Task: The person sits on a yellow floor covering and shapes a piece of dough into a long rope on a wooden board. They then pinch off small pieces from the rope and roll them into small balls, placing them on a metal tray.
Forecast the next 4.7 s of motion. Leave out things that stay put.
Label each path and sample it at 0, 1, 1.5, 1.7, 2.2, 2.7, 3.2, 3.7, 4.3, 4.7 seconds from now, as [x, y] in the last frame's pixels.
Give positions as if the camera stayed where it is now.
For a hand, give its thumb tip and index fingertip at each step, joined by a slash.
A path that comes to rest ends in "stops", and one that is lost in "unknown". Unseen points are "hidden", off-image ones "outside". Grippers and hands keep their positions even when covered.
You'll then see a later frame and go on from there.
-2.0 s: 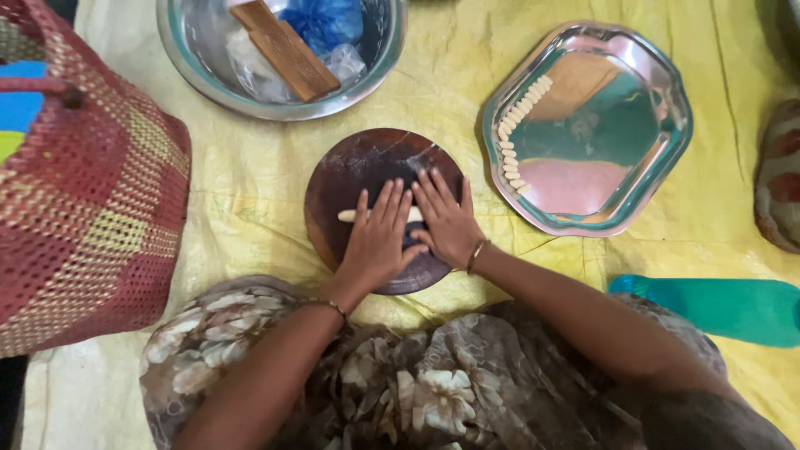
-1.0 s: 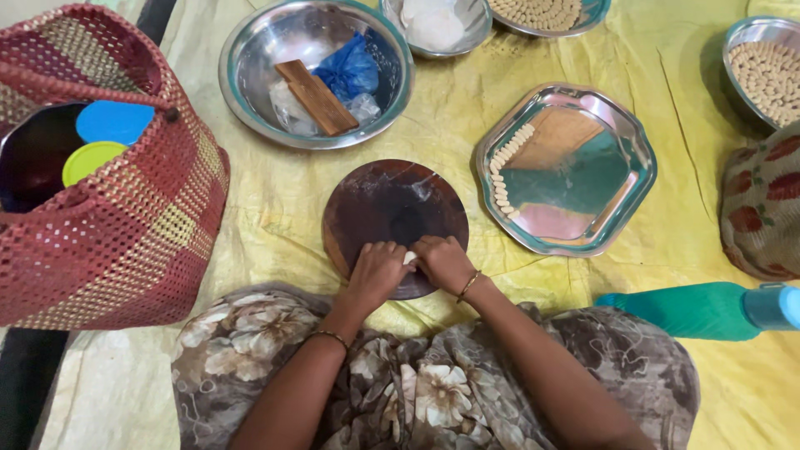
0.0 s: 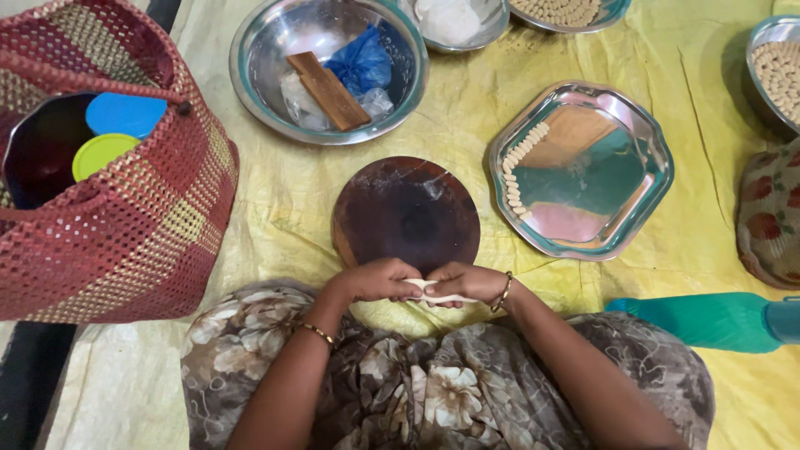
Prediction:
pale dough rope: [428, 291] [429, 246] [419, 245] [415, 243] [430, 246] stops
short pale dough lump: hidden [363, 244] [374, 226] [389, 234] [395, 199] [389, 109] [380, 88] [428, 144] [396, 228] [375, 240]
clear plastic bag: [374, 103] [374, 103] [374, 103] [374, 103] [374, 103] [375, 101] [341, 88] [351, 161] [362, 190] [352, 195]
left hand: [420, 291]/[420, 294] [349, 212]/[371, 218] [381, 219]/[377, 206] [392, 228]/[391, 221] [390, 212]/[400, 220] [394, 198]/[387, 192] [365, 182]/[356, 172] [347, 188]/[298, 163] [343, 182]/[337, 180] [350, 183]/[335, 164]
right hand: [427, 291]/[434, 304] [427, 263]/[427, 244] [416, 266]/[419, 225] [398, 276]/[407, 211] [393, 212]/[392, 185] [385, 121]/[398, 116] [380, 99]/[372, 86] [447, 147]/[422, 136] [396, 245]/[388, 219] [369, 260]/[368, 232]

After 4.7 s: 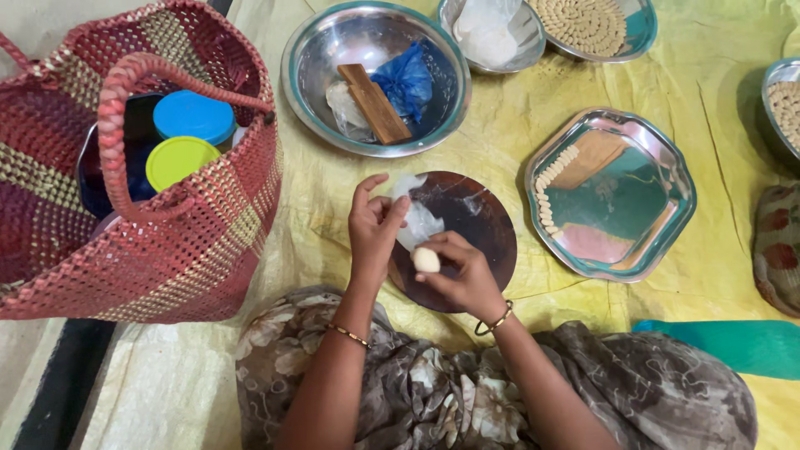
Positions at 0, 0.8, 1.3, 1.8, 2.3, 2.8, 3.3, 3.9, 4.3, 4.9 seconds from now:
pale dough rope: [467, 267] [467, 267] [467, 267] [467, 267] [467, 267] [467, 267] [467, 267] [467, 267] [470, 246] [473, 219]
short pale dough lump: [426, 260] [446, 279] [471, 268] [461, 237] [474, 238] hidden hidden hidden hidden hidden
clear plastic bag: [414, 215] [445, 277] [423, 224] [438, 236] [446, 228] [437, 244] [430, 254] [438, 94] [439, 104] [439, 104]
left hand: [405, 202]/[389, 181] [440, 251]/[439, 239] [382, 201]/[382, 198] [432, 224]/[434, 219] [436, 225]/[440, 219] [423, 218]/[427, 215] [430, 237]/[425, 202] [380, 205]/[364, 192] [402, 212]/[390, 199] [417, 256]/[397, 244]
right hand: [419, 279]/[419, 252] [444, 301]/[434, 277] [471, 285]/[459, 266] [460, 240]/[451, 226] [485, 247]/[463, 230] [435, 266]/[431, 263] [428, 249]/[432, 208] [440, 101]/[455, 78] [451, 248]/[479, 222] [477, 190]/[497, 165]

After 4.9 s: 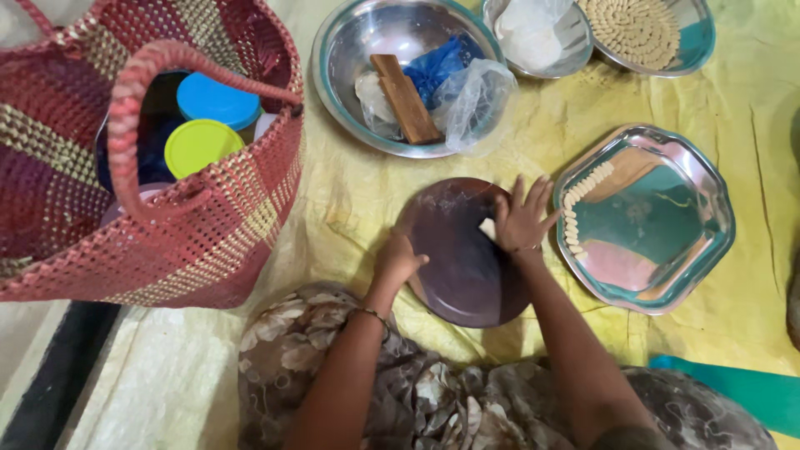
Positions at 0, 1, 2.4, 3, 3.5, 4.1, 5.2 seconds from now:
pale dough rope: [491, 230] [499, 246] [485, 259] [486, 244] [487, 232] [489, 296] [487, 244]
left hand: [427, 260]/[408, 244] [432, 265]/[406, 239] [427, 241]/[409, 227] [492, 275]/[463, 239] [493, 206]/[476, 171] [485, 340]/[469, 284] [485, 248]/[478, 202]
right hand: [500, 199]/[523, 175] [451, 204]/[476, 176] [438, 248]/[464, 214] [468, 264]/[487, 241] [479, 191]/[503, 169] [471, 340]/[480, 293] [468, 238]/[483, 201]

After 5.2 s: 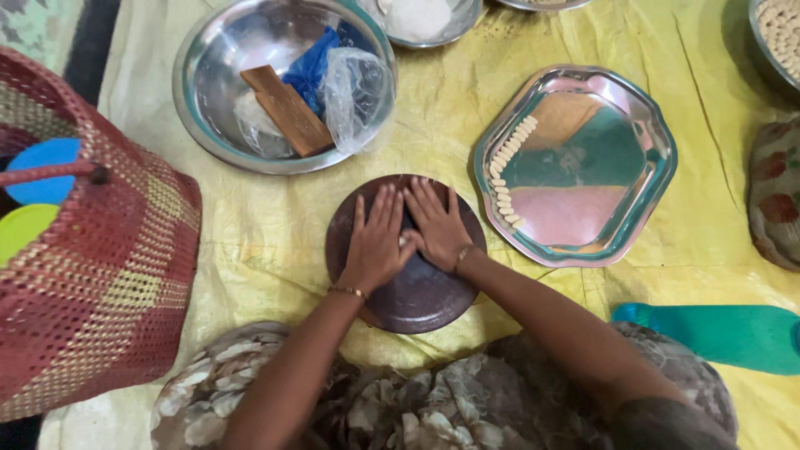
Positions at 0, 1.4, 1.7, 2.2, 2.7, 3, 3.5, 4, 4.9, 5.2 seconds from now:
pale dough rope: [404, 240] [398, 240] [411, 274] [397, 253] [398, 244] [406, 277] [404, 287] [405, 229] [405, 290] [398, 265]
left hand: [418, 239]/[397, 193] [413, 236]/[387, 192] [421, 315]/[394, 262] [415, 254]/[373, 225] [400, 231]/[369, 189] [409, 321]/[386, 263] [388, 300]/[349, 259] [345, 255]/[316, 233] [420, 321]/[387, 275] [401, 237]/[358, 207]
right hand: [401, 232]/[408, 188] [400, 231]/[403, 189] [420, 313]/[417, 262] [397, 235]/[415, 199] [388, 225]/[393, 183] [414, 314]/[412, 263] [380, 310]/[388, 264] [365, 194]/[383, 150] [404, 310]/[411, 272] [397, 227]/[414, 193]

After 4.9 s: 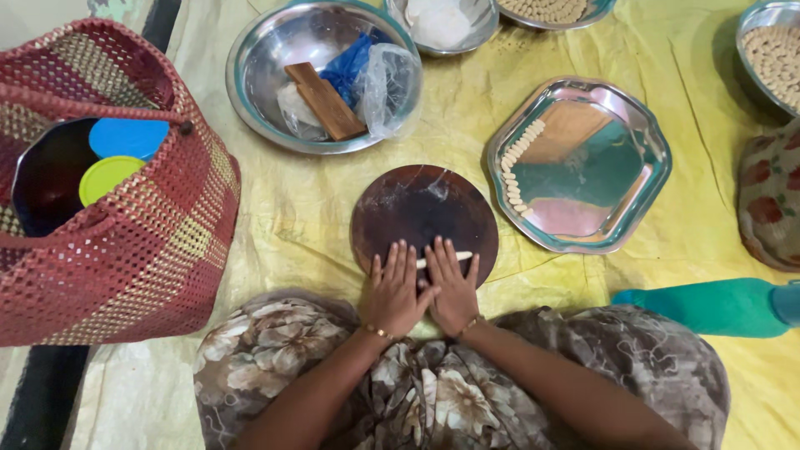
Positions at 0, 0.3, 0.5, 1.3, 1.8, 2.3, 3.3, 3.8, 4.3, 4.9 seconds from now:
pale dough rope: [424, 262] [418, 242] [413, 212] [429, 271] [415, 216] [426, 267] [424, 247] [422, 263] [417, 233] [420, 240]
left hand: [437, 288]/[409, 248] [423, 216]/[386, 188] [407, 181]/[368, 157] [442, 307]/[408, 265] [401, 185]/[363, 157] [420, 310]/[405, 262] [451, 281]/[420, 232] [456, 325]/[424, 274] [441, 258]/[413, 215] [447, 274]/[424, 229]
right hand: [422, 281]/[429, 249] [418, 210]/[434, 181] [414, 173]/[431, 143] [440, 311]/[444, 264] [423, 184]/[437, 153] [441, 302]/[444, 255] [466, 226]/[484, 194] [461, 253]/[465, 223] [475, 231]/[483, 204] [457, 238]/[459, 234]

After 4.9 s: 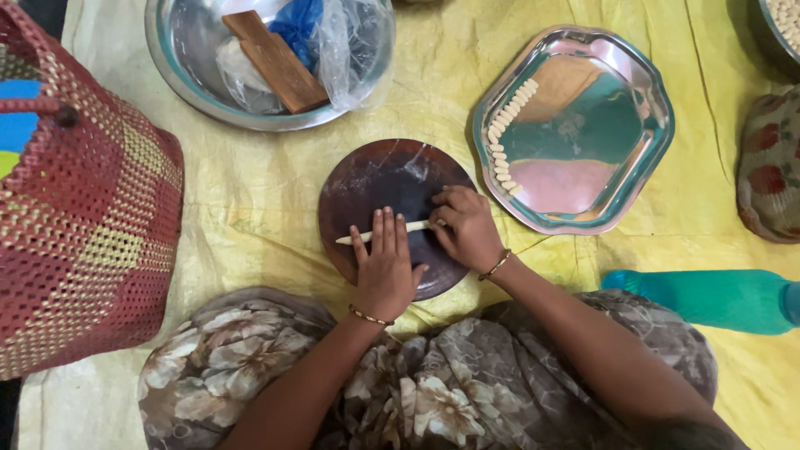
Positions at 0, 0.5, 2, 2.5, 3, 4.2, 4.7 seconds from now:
pale dough rope: [392, 230] [389, 232] [396, 240] [403, 237] [394, 240] [388, 246] [388, 246]
left hand: [425, 267]/[397, 216] [426, 267]/[399, 217] [409, 269]/[372, 219] [412, 237]/[401, 216] [434, 235]/[433, 228] [410, 220]/[446, 211] [384, 252]/[430, 214]
right hand: [436, 227]/[437, 222] [426, 229]/[427, 225] [477, 279]/[477, 276] [452, 239]/[454, 222] [438, 241]/[438, 232] [421, 265]/[426, 256] [360, 349]/[349, 276]

